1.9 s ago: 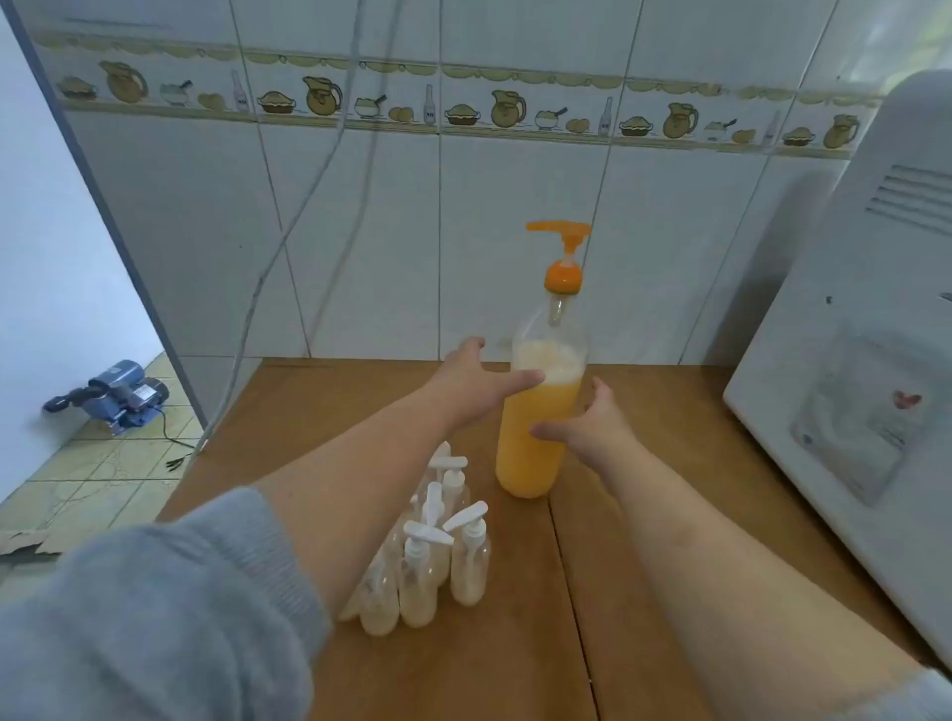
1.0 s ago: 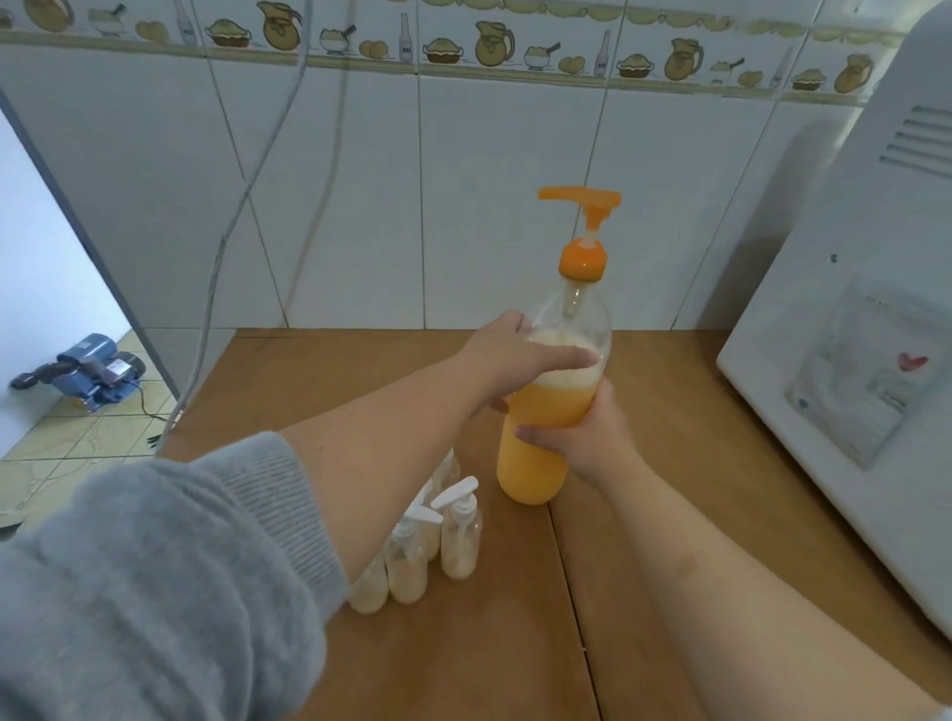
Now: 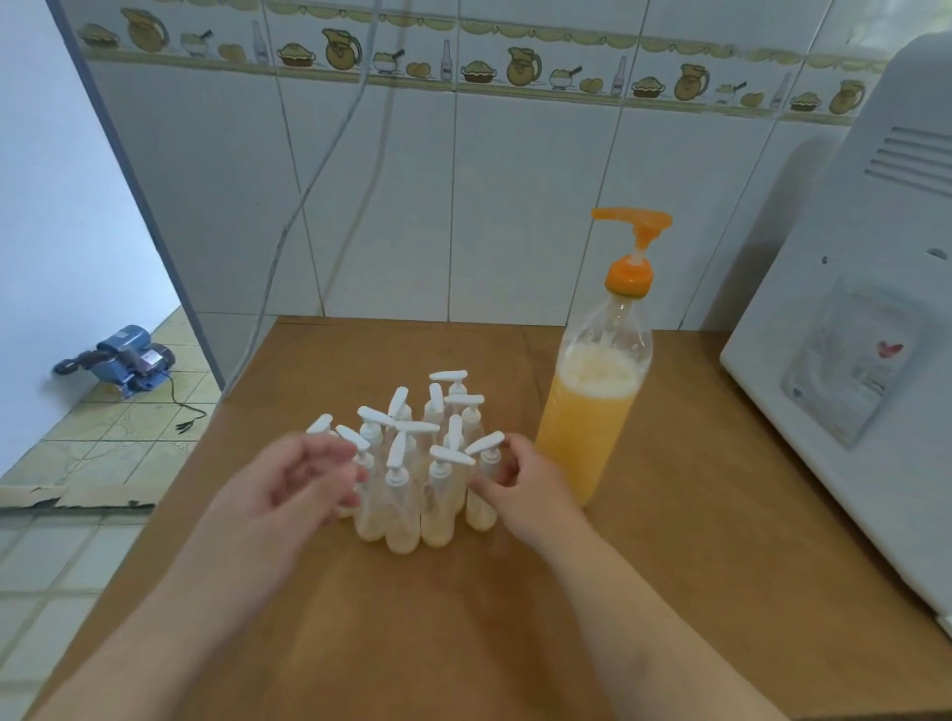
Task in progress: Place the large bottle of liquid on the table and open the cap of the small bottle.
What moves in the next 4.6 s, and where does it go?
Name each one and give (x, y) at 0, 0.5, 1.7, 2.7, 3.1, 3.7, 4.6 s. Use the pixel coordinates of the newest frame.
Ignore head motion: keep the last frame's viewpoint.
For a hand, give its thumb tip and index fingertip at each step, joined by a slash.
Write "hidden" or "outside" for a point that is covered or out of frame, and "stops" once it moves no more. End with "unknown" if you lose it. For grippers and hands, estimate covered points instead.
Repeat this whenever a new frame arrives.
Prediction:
small clear bottle: (482, 498) (514, 464) (525, 495) (537, 506) stops
small clear bottle: (437, 511) (437, 511) (437, 511) (437, 511) (437, 511) (459, 508) (482, 533)
white pump cap with tube: (489, 452) (546, 399) (558, 408) (635, 568) (624, 579) stops
white pump cap with tube: (442, 465) (442, 465) (442, 465) (442, 465) (442, 465) (476, 444) (609, 429)
left hand: (384, 482)/(369, 459) (530, 523)/(492, 437) (550, 483)/(552, 450) (515, 578)/(492, 535) (470, 558)/(422, 506) (488, 526)/(450, 490) (509, 544)/(488, 526)
right hand: (470, 472)/(481, 443) (515, 403)/(549, 424) (523, 432)/(523, 411) (620, 572)/(645, 563) (452, 510)/(472, 478) (445, 458)/(468, 466) (575, 434)/(593, 397)

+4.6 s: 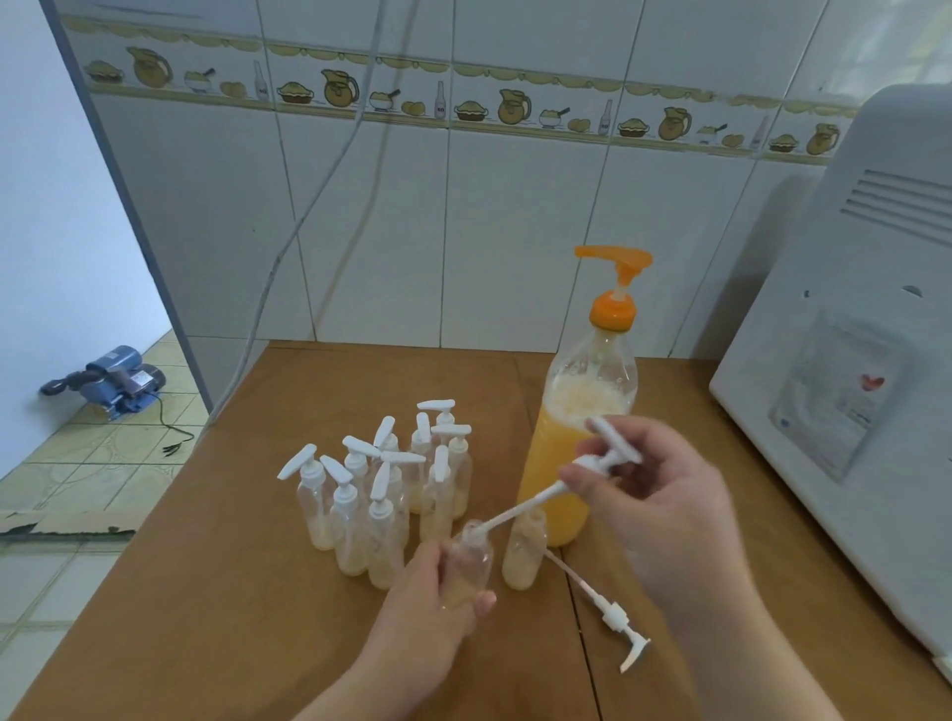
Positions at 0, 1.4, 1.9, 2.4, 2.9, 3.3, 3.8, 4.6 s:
small clear bottle: (384, 551) (390, 530) (391, 547) (406, 527) (425, 562) (431, 573) stops
small clear bottle: (350, 538) (350, 538) (350, 538) (350, 538) (350, 538) (350, 538) (349, 534) (327, 567)
white pump cap with tube: (591, 467) (633, 627) stops
white pump cap with tube: (381, 502) (390, 497) (409, 489) (423, 464) (625, 427) (659, 556) (617, 566) (617, 566)
white pump cap with tube: (344, 488) (344, 488) (344, 488) (344, 488) (344, 488) (344, 488) (346, 486) (371, 486)
right hand: (558, 470)/(575, 433) (359, 516)/(385, 477) (373, 500)/(394, 511) (439, 475)/(499, 383) (604, 427)/(642, 378) (647, 547)/(669, 554) (603, 524)/(609, 513) (336, 510)/(376, 412)

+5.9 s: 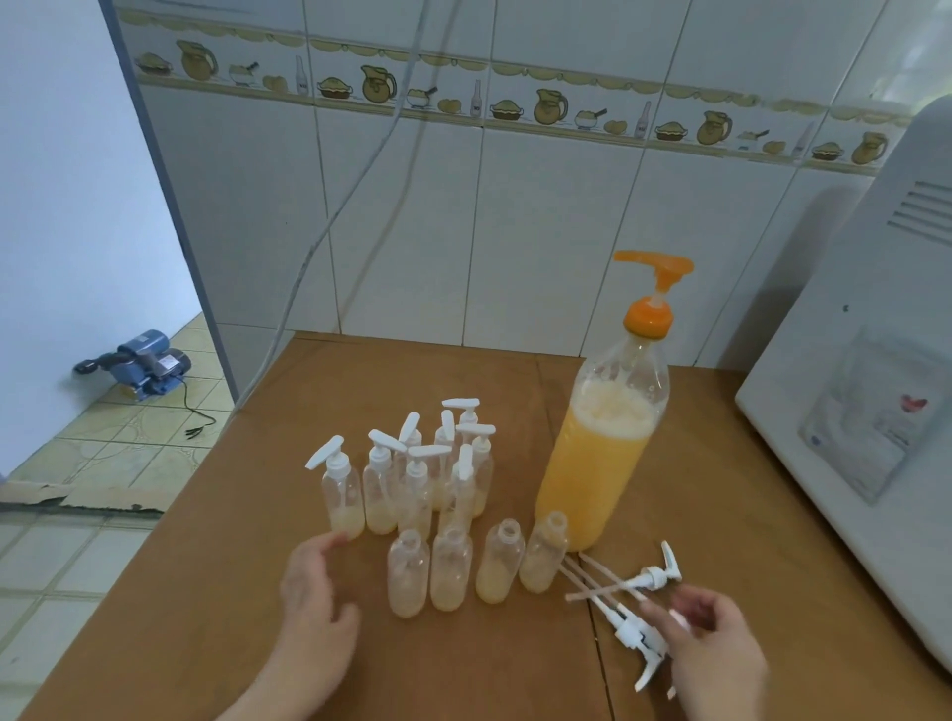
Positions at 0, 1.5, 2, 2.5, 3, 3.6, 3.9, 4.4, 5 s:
small clear bottle: (344, 504) (400, 498) (388, 515) (340, 566) (350, 568) stops
small clear bottle: (381, 497) (381, 497) (381, 497) (381, 497) (381, 497) (378, 491) (337, 464) (398, 479) (439, 496)
white pump cap with tube: (335, 459) (463, 434) (668, 426) (701, 571) (645, 607) (640, 616) stops
white pump cap with tube: (381, 450) (381, 450) (381, 450) (381, 450) (381, 450) (382, 448) (326, 415) (469, 426) (526, 442)
left hand: (345, 609)/(346, 534) (392, 558)/(397, 492) (406, 536)/(398, 474) (359, 573)/(345, 549) (288, 594)/(305, 544) (384, 515)/(387, 490) (359, 469)/(342, 444) (450, 517)/(431, 455) (467, 530)/(476, 463)
right hand: (638, 602)/(672, 593) (459, 468)/(493, 396) (640, 428)/(628, 394) (674, 560)/(698, 558) (607, 612)/(615, 596) (641, 596)/(639, 576) (626, 579)/(621, 557) (475, 421)/(479, 429) (491, 446)/(477, 430)

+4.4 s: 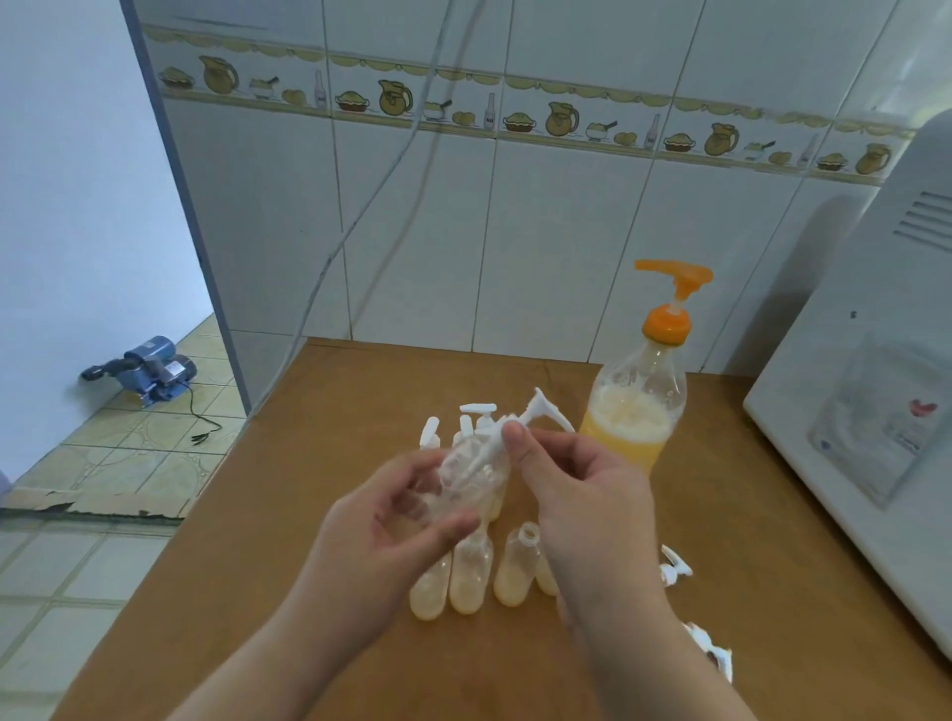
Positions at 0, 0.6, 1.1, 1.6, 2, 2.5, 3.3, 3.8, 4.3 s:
small clear bottle: (458, 479) (504, 499) (472, 472) (360, 479) (372, 510) stops
small clear bottle: (425, 473) (425, 473) (425, 473) (425, 473) (425, 473) (425, 473) (407, 431) (494, 452) (496, 468)
white pump cap with tube: (509, 430) (569, 445) (642, 392) (773, 546) (691, 616) hidden hidden hidden hidden
white pump cap with tube: (430, 437) (430, 437) (430, 437) (430, 437) (430, 437) (430, 437) (396, 381) (546, 405) (541, 416)
left hand: (484, 518)/(461, 458) (506, 530)/(509, 466) (468, 505)/(459, 440) (366, 497)/(350, 469) (350, 545)/(375, 504) (385, 488)/(417, 449) (410, 428)/(417, 416) (518, 483)/(507, 423) (515, 503)/(516, 452)
right hand: (509, 425)/(510, 433) (528, 449)/(509, 434) (635, 403)/(653, 356) (761, 552)/(780, 551) (660, 612)/(663, 601) (675, 605)/(678, 589) (725, 551)/(732, 536) (501, 390)/(517, 394) (516, 438)/(550, 342)

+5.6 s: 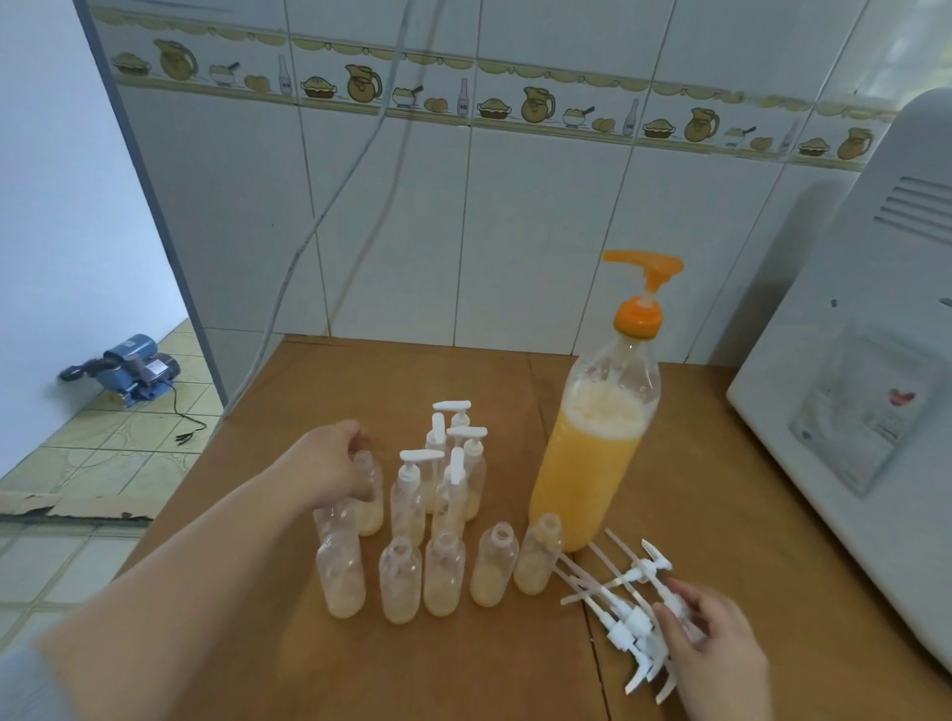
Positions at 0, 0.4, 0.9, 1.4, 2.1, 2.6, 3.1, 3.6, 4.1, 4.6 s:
small clear bottle: (366, 495) (368, 487) (371, 473) stops
small clear bottle: (408, 510) (407, 512) (430, 487) (464, 485) (478, 501) (415, 432) (409, 489) (410, 500) (411, 512) (412, 524)
small clear bottle: (449, 510) (449, 510) (449, 510) (449, 510) (449, 510) (449, 510) (449, 510) (449, 510) (452, 507) (428, 467)
white pump cap with tube: (677, 607) (676, 587) (700, 598) stops
white pump cap with tube: (411, 470) (409, 469) (431, 402) (518, 416) (544, 430) (671, 387) (726, 585) (681, 606) stops
white pump cap with tube: (455, 473) (455, 473) (455, 473) (455, 473) (455, 473) (455, 473) (455, 473) (455, 473) (456, 473) (411, 421)
left hand: (378, 496)/(370, 436) (427, 466)/(414, 445) (457, 409)/(431, 411) (481, 539)/(482, 507) (465, 522)/(485, 546) (439, 467)/(423, 417) (432, 512)/(420, 478) (449, 508)/(436, 468) (473, 509)/(459, 487) (446, 446)/(417, 450)
right hand: (650, 609)/(656, 586) (650, 585)/(654, 575) (438, 479)/(461, 420) (492, 426)/(474, 440) (519, 450)/(533, 376) (673, 389)/(713, 334) (710, 575)/(760, 542) (658, 613)/(694, 567) (651, 606)/(690, 564) (638, 500)/(662, 470)

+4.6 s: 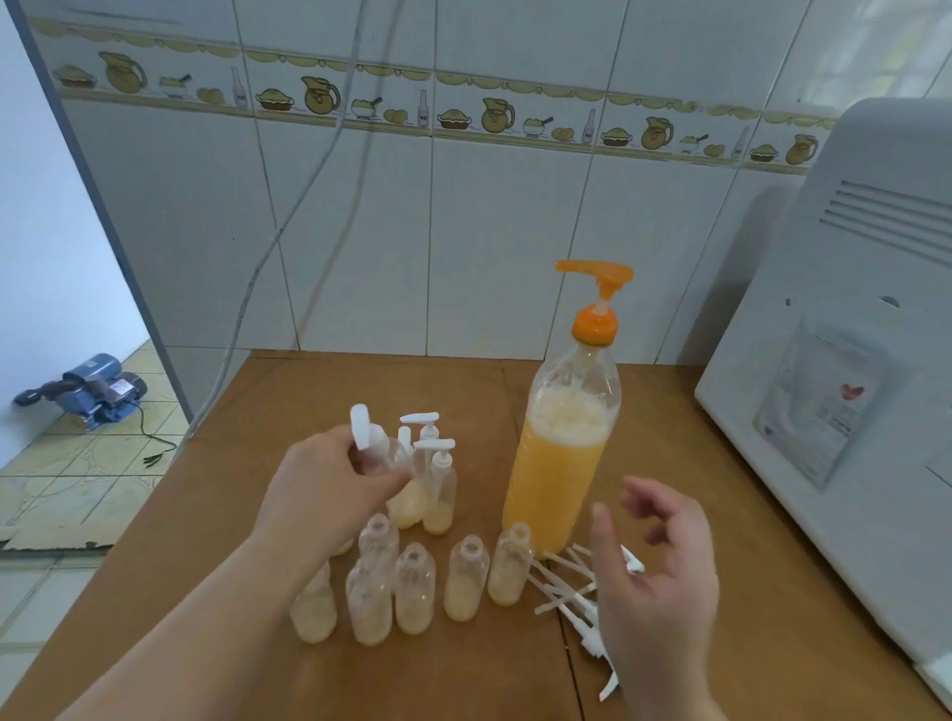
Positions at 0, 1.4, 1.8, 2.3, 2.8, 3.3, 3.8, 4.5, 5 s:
small clear bottle: (393, 483) (444, 467) (459, 493) (454, 523) stops
small clear bottle: hidden hidden hidden hidden (404, 495) (402, 481) (376, 427) (400, 491) (424, 455)
white pump cap with tube: (370, 437) (579, 386) (722, 507) (626, 631) (609, 635) (612, 634) hidden hidden hidden
white pump cap with tube: (403, 446) (403, 446) (403, 446) (403, 446) (405, 449) (397, 427) (372, 353) (449, 417) (553, 394)
left hand: (409, 461)/(379, 466) (476, 487)/(463, 454) (483, 496)/(459, 486) (446, 487)/(448, 487) (407, 487)/(391, 467) (410, 450)/(398, 463) (400, 416)/(408, 417) (441, 496)/(447, 488) (451, 486)/(450, 474)
right hand: (597, 507)/(619, 476) (561, 390)/(572, 362) (704, 511)/(729, 503) (598, 650)/(603, 629) (579, 637)/(592, 609) (581, 606)/(584, 582) (453, 358)/(460, 341) (462, 425)/(461, 394) (554, 399)/(557, 378)

